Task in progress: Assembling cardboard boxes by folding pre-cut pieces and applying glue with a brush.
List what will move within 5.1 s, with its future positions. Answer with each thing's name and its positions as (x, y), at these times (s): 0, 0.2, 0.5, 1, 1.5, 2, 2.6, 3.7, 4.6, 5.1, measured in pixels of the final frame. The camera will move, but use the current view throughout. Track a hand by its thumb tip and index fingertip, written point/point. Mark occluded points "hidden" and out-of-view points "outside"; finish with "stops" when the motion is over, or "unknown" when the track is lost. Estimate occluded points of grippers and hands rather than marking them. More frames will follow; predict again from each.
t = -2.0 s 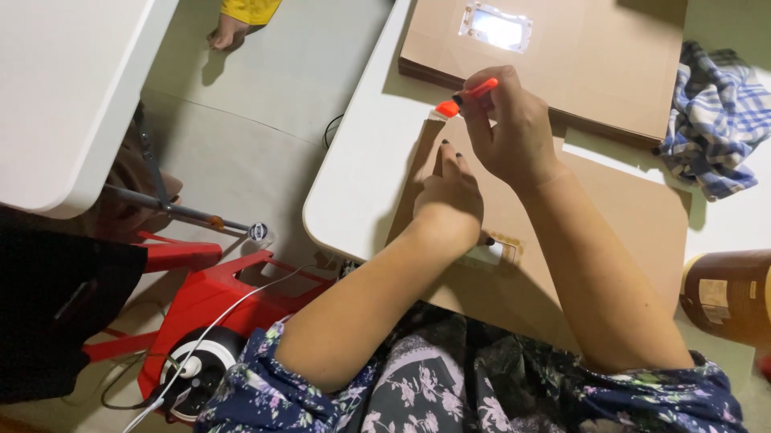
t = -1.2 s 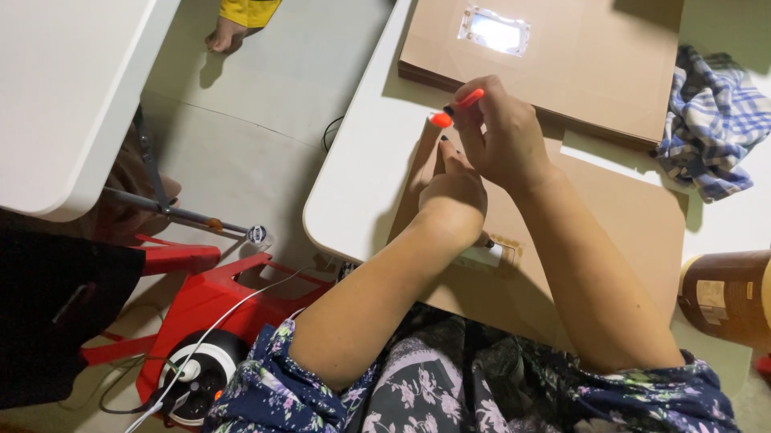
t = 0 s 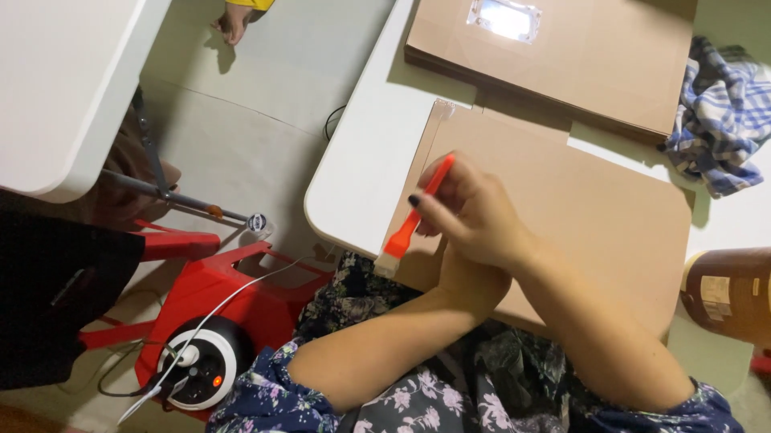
orange glue brush: (417, 214) (427, 187) (421, 193) (484, 130) (567, 185) (518, 116) (425, 222) (432, 188) (434, 161) (451, 149)
left hand: (500, 251)/(493, 241) (493, 261)/(490, 251) (497, 255)/(494, 233) (491, 253)/(483, 220) (420, 143)/(413, 100) (415, 157)/(401, 110) (429, 291)/(433, 301) (432, 288)/(438, 304) (428, 291)/(426, 317) (430, 289)/(429, 314)
right hand: (419, 200)/(419, 191) (436, 174)/(439, 159) (432, 178)/(434, 160) (496, 122)/(500, 110) (565, 185)/(569, 174) (526, 109)/(522, 108) (426, 212)/(428, 208) (437, 172)/(443, 165) (426, 188)/(428, 172) (452, 144)/(451, 146)

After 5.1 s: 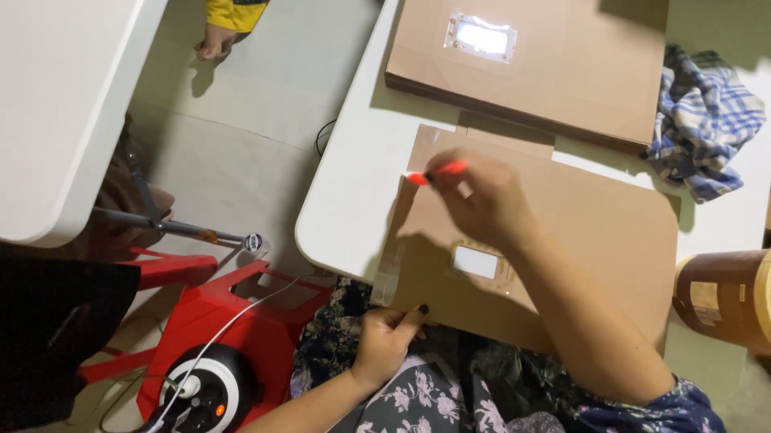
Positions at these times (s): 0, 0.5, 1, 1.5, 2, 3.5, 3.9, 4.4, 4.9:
orange glue brush: (434, 174) (433, 215) (406, 252) (410, 234) (416, 221) hidden outside outside outside
left hand: (424, 309)/(424, 333) (423, 308)/(426, 330) (422, 307)/(423, 332) (421, 307)/(420, 335) (423, 307)/(427, 327) (404, 303)/(412, 317) (395, 303)/(403, 316) stops
right hand: (435, 169)/(433, 171) (432, 211)/(428, 211) (409, 237)/(406, 237) (408, 231)/(407, 228) (418, 208)/(420, 207) unknown

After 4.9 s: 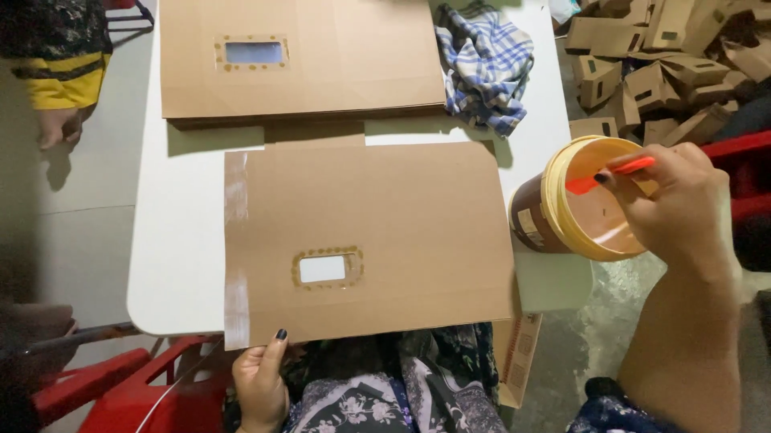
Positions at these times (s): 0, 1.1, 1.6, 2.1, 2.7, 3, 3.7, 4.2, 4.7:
orange glue brush: (605, 176) hidden (396, 195) (217, 224) (211, 189) (219, 246) (220, 204) (230, 187) (230, 224)
left hand: (282, 335)/(294, 346) (282, 332)/(295, 343) (289, 333)/(302, 347) (287, 335)/(297, 358) (287, 337)/(300, 356) (288, 335)/(299, 360) (287, 336)/(290, 368) (285, 336)/(302, 350) (288, 339)/(302, 355)

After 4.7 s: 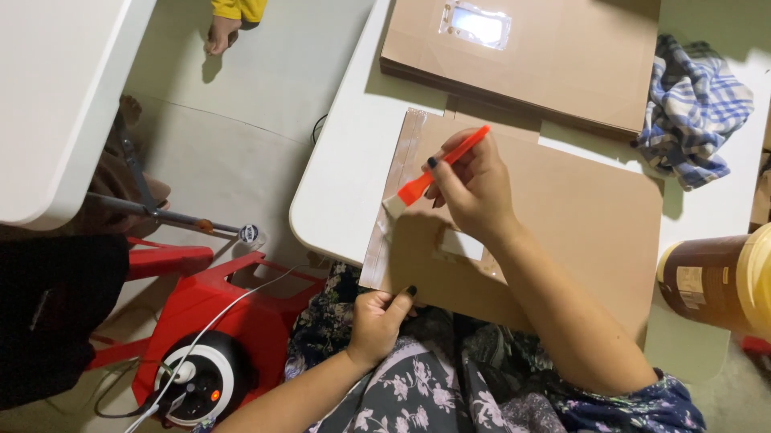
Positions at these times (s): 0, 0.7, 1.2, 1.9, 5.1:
orange glue brush: (435, 172) (397, 225) (401, 197) (437, 102) outside
flat cardboard box blank with window: (514, 225) (513, 224) (510, 224) (506, 241) (507, 238)
left hand: (411, 294)/(416, 313) (414, 281)/(417, 306) (414, 285)/(416, 308) (399, 303)/(407, 317) (439, 345)/(444, 352)
right hand: (437, 162)/(447, 152) (396, 221)/(400, 199) (400, 190)/(404, 171) (438, 90)/(445, 87) (677, 425)/(736, 427)

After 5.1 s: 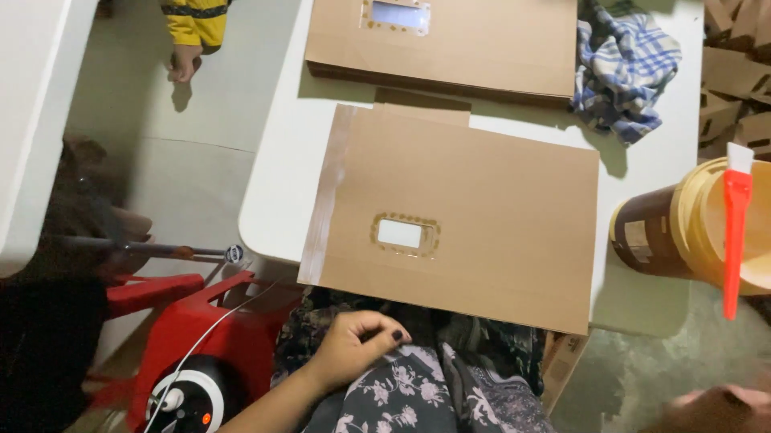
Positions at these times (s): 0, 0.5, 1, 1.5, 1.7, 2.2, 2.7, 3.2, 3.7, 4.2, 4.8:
flat cardboard box blank with window: (453, 216) (451, 213) (432, 210) (432, 208) (430, 210) stops
left hand: (399, 331)/(405, 338) (512, 324)/(532, 276) (512, 327)/(523, 274) (519, 326)/(526, 268) (521, 327)/(528, 262) (524, 330)/(530, 258) (531, 342)/(537, 261) (519, 331)/(537, 262) (516, 324)/(536, 262) (515, 322)/(533, 261) (525, 322)/(554, 264)
right hand: (655, 380)/(709, 373) (559, 278)/(587, 264) (555, 248)/(570, 247) (562, 244)/(569, 246) (557, 264)/(568, 265) (552, 290)/(561, 290) (559, 212)/(572, 218) (560, 158)/(571, 162) (561, 148)/(562, 148) (552, 243)/(554, 237) (560, 291)/(559, 275)

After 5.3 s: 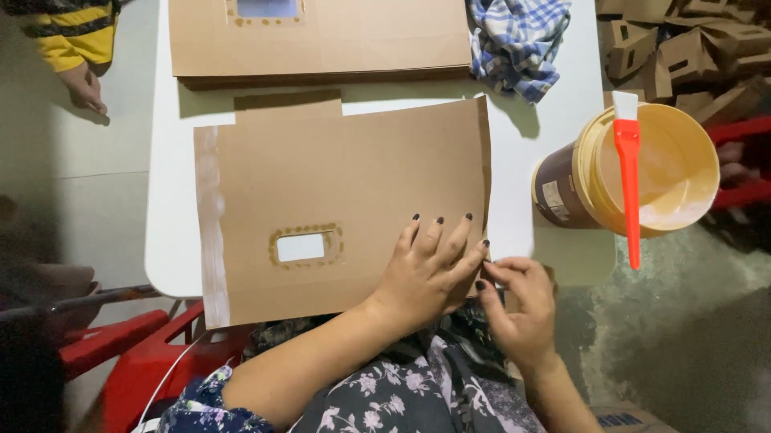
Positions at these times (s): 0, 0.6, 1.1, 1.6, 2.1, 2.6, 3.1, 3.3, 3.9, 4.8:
left hand: (480, 289)/(481, 244) (450, 292)/(466, 255) (458, 288)/(471, 259) (451, 290)/(473, 252) (458, 271)/(468, 238) (479, 174)/(485, 141) (488, 219)/(474, 133) (485, 229)/(473, 130) (489, 229)/(474, 129) (482, 166)/(464, 118)
right hand: (484, 285)/(487, 265) (467, 237)/(477, 159) (451, 186)/(474, 121) (424, 179)/(462, 106) (461, 268)/(471, 185) (453, 287)/(471, 202) (470, 276)/(484, 231) (475, 302)/(485, 259) (493, 289)/(494, 288) (488, 234)/(479, 214)

